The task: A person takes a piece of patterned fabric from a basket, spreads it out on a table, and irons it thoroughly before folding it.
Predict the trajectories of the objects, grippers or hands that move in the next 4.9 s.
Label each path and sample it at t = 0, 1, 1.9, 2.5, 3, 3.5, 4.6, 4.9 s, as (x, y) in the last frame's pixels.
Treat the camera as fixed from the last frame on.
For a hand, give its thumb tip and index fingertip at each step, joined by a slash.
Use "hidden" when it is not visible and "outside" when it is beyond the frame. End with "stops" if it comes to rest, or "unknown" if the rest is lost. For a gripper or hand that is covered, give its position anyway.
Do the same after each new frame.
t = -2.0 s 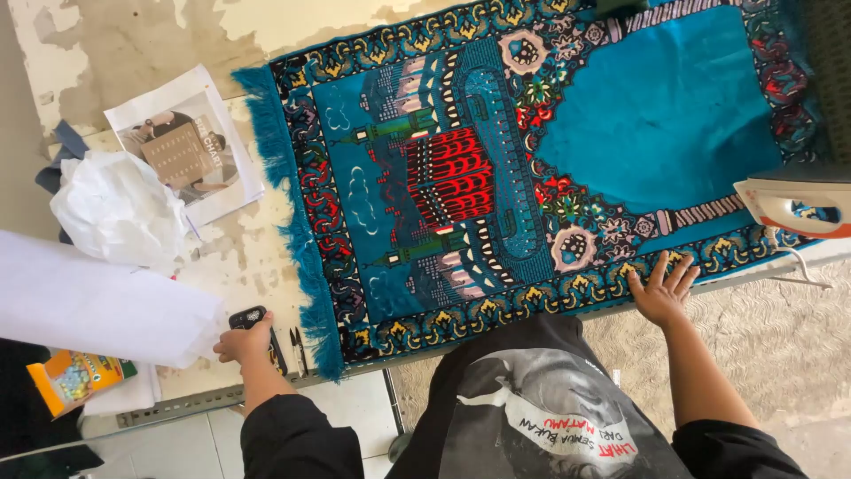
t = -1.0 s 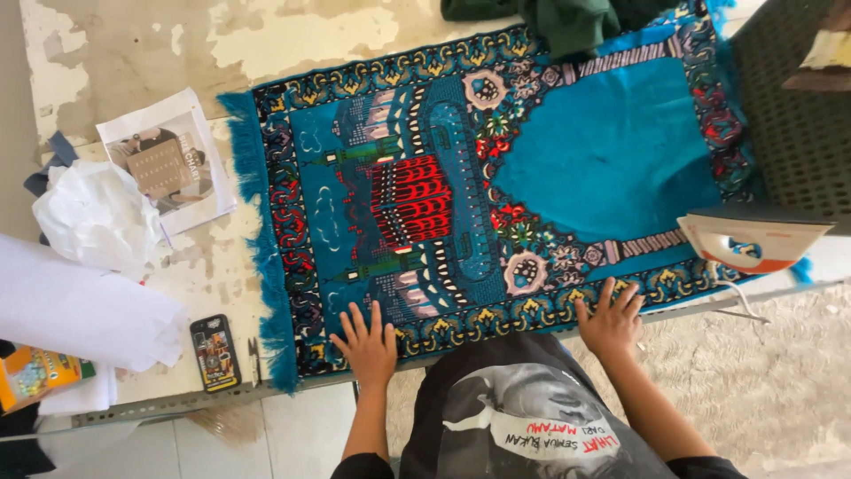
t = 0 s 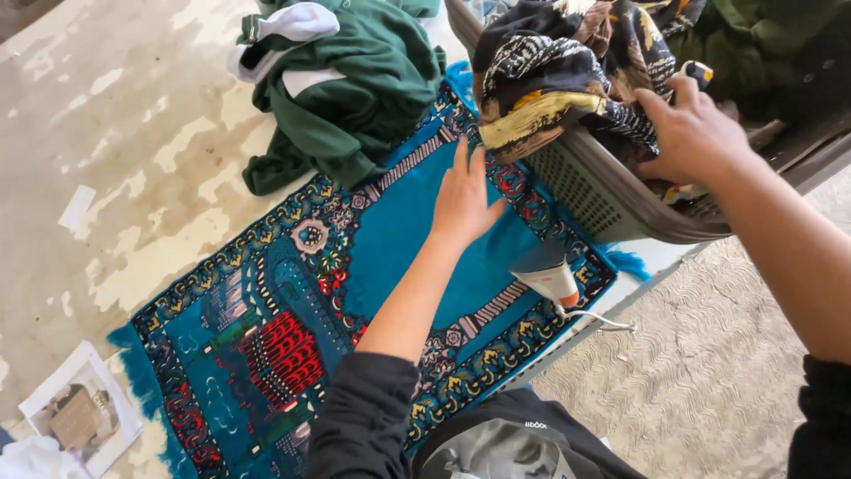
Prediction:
brown, black and yellow patterned garment: (585, 77) (583, 128) (442, 179) (299, 377) (335, 387) (86, 470) (218, 398) (219, 398)
left hand: (507, 201)/(482, 149) (507, 176)/(491, 145) (374, 239)/(378, 219) (229, 440)/(216, 442) outside outside (305, 477)/(304, 462) outside/(278, 477)
right hand: (635, 178)/(637, 88) (568, 148)/(568, 154) (522, 140)/(463, 59) (319, 349)/(297, 320) (385, 361)/(390, 349) (136, 383)/(82, 377) (354, 384)/(364, 382) (383, 379)/(386, 364)

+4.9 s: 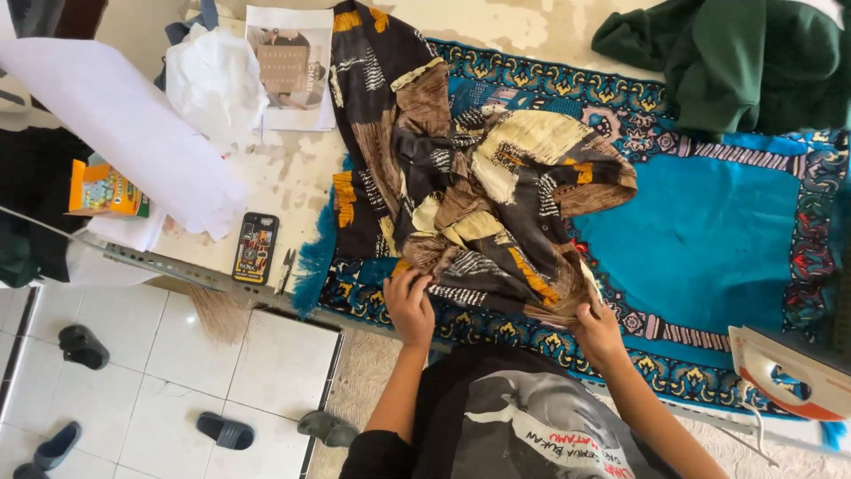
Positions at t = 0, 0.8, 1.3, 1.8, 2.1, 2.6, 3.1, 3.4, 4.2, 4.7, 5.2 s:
brown, black and yellow patterned garment: (465, 180) (464, 177) (454, 168) (426, 95) (431, 160) (438, 169) (447, 177) (455, 167) (452, 182) stops
white and orange clothes iron: (791, 374) (791, 374) (791, 374) (791, 374) (791, 374) (791, 374) (791, 374) (791, 374) (791, 374) (810, 374) (626, 323)
left hand: (414, 286)/(432, 278) (429, 302)/(414, 269) (444, 284)/(440, 264) (360, 254)/(359, 241) (488, 298)/(492, 293) (506, 330)/(518, 315) (532, 337)/(536, 325) (530, 354)/(541, 326) (524, 358)/(532, 329) (529, 369)/(537, 336) (517, 358)/(514, 327)
right hand: (587, 299)/(578, 286) (558, 171)/(555, 195) (451, 120)/(466, 122) outside (610, 124)/(603, 125) (561, 143)/(579, 139) (609, 146)/(626, 136) (543, 233)/(562, 203) (718, 398)/(765, 407) (795, 380)/(818, 384) (647, 327)/(643, 335)

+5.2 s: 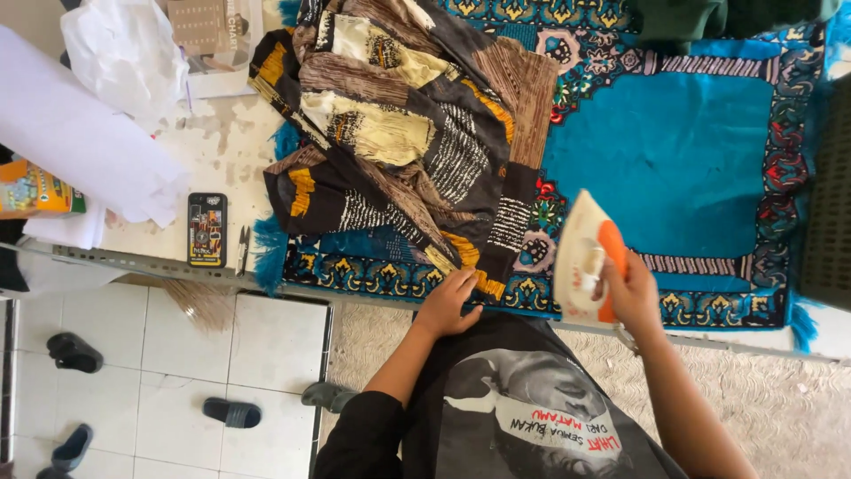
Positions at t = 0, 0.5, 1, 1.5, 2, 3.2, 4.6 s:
white and orange clothes iron: (589, 259) (507, 259) (513, 215) (510, 229) (513, 278) (518, 277) (508, 299)
left hand: (485, 308)/(479, 278) (465, 294)/(468, 261) (458, 298)/(467, 266) (458, 308)/(468, 274) (459, 305)/(470, 278) (459, 307)/(470, 281) (449, 302)/(458, 272)
right hand: (609, 261)/(606, 270) (509, 252)/(520, 261) (517, 206)/(528, 218) (515, 220)/(526, 231) (523, 288)/(535, 276) (531, 293)/(529, 276) (520, 311)/(524, 302)

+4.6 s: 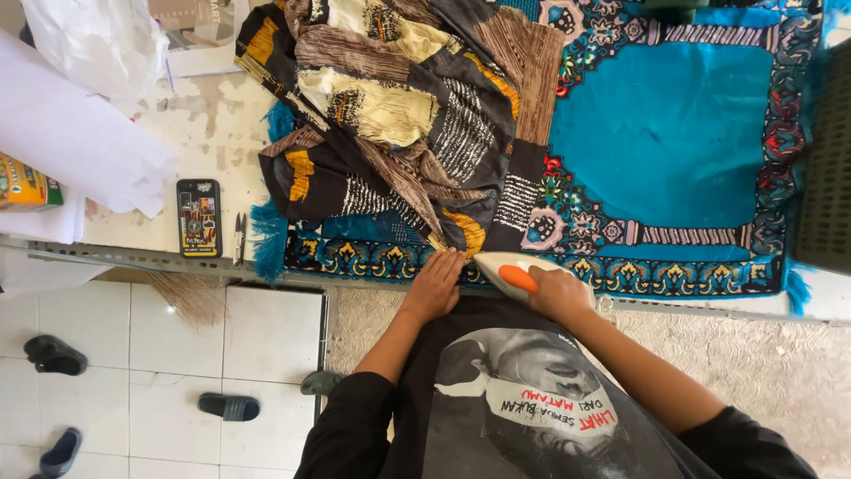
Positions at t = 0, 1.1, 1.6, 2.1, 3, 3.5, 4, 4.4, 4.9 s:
white and orange clothes iron: (521, 278) (540, 203) (547, 128) (548, 115) (561, 73) (571, 59) (535, 170) (566, 57) (523, 208)
left hand: (458, 284)/(468, 254) (475, 284)/(488, 251) (475, 274)/(489, 236) (474, 272)/(485, 236) (473, 274)/(482, 236) (472, 273)/(482, 233) (472, 272)/(489, 234) (472, 269)/(488, 235) (473, 280)/(478, 240)
right hand: (531, 289)/(534, 280) (538, 188)/(545, 197) (550, 105)/(557, 117) (546, 90)/(555, 109) (569, 68)/(571, 67) (582, 57)/(580, 57) (537, 149)/(541, 169) (570, 16)/(574, 39) (523, 190)/(528, 207)

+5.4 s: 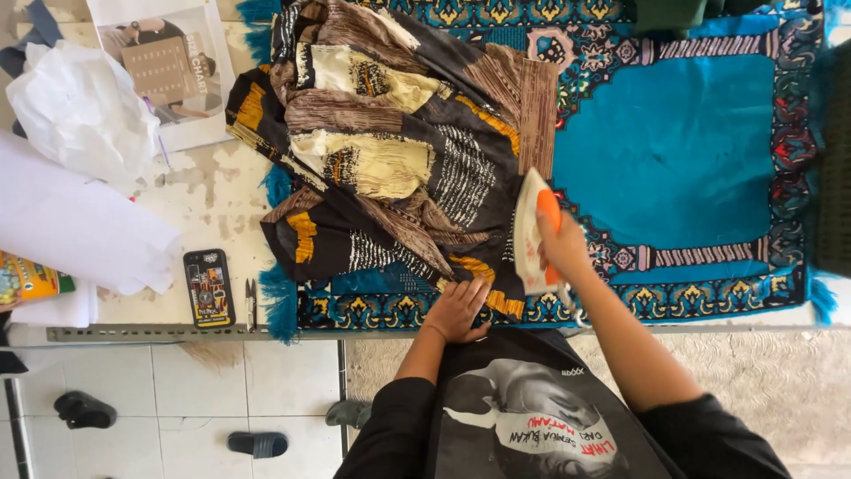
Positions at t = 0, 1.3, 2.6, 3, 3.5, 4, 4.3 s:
white and orange clothes iron: (539, 230) (535, 269) (550, 164) (551, 154) (556, 108) (556, 113) (554, 146)
right hand: (542, 218)/(544, 228) (532, 257)/(541, 269) (548, 138)/(557, 153) (547, 128)/(554, 144) (545, 77)/(558, 104) (548, 83)/(559, 108) (548, 127)/(559, 148)

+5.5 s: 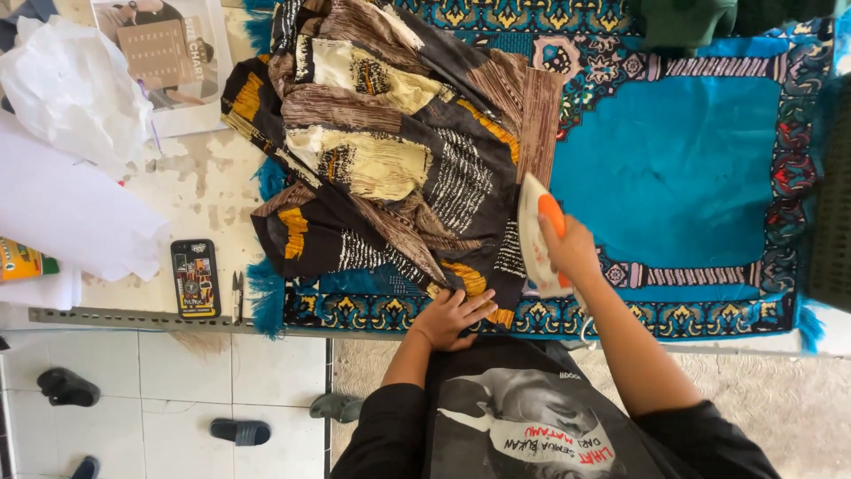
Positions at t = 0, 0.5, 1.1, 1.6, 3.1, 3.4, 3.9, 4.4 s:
white and orange clothes iron: (543, 234) (528, 265) (525, 256) (526, 254) (539, 276) (545, 254) (547, 306) (540, 309)
left hand: (479, 335)/(498, 306) (479, 335)/(490, 299) (478, 337)/(483, 296) (478, 337)/(485, 298) (477, 337)/(495, 303) (478, 336)/(491, 302) (481, 337)/(491, 305) (483, 333)/(489, 312)
right hand: (539, 221)/(550, 236) (530, 248)/(531, 261) (530, 243)/(530, 255) (532, 240)/(533, 255) (529, 263)/(541, 277) (539, 254)/(549, 251) (551, 322)/(550, 302) (552, 326)/(555, 320)

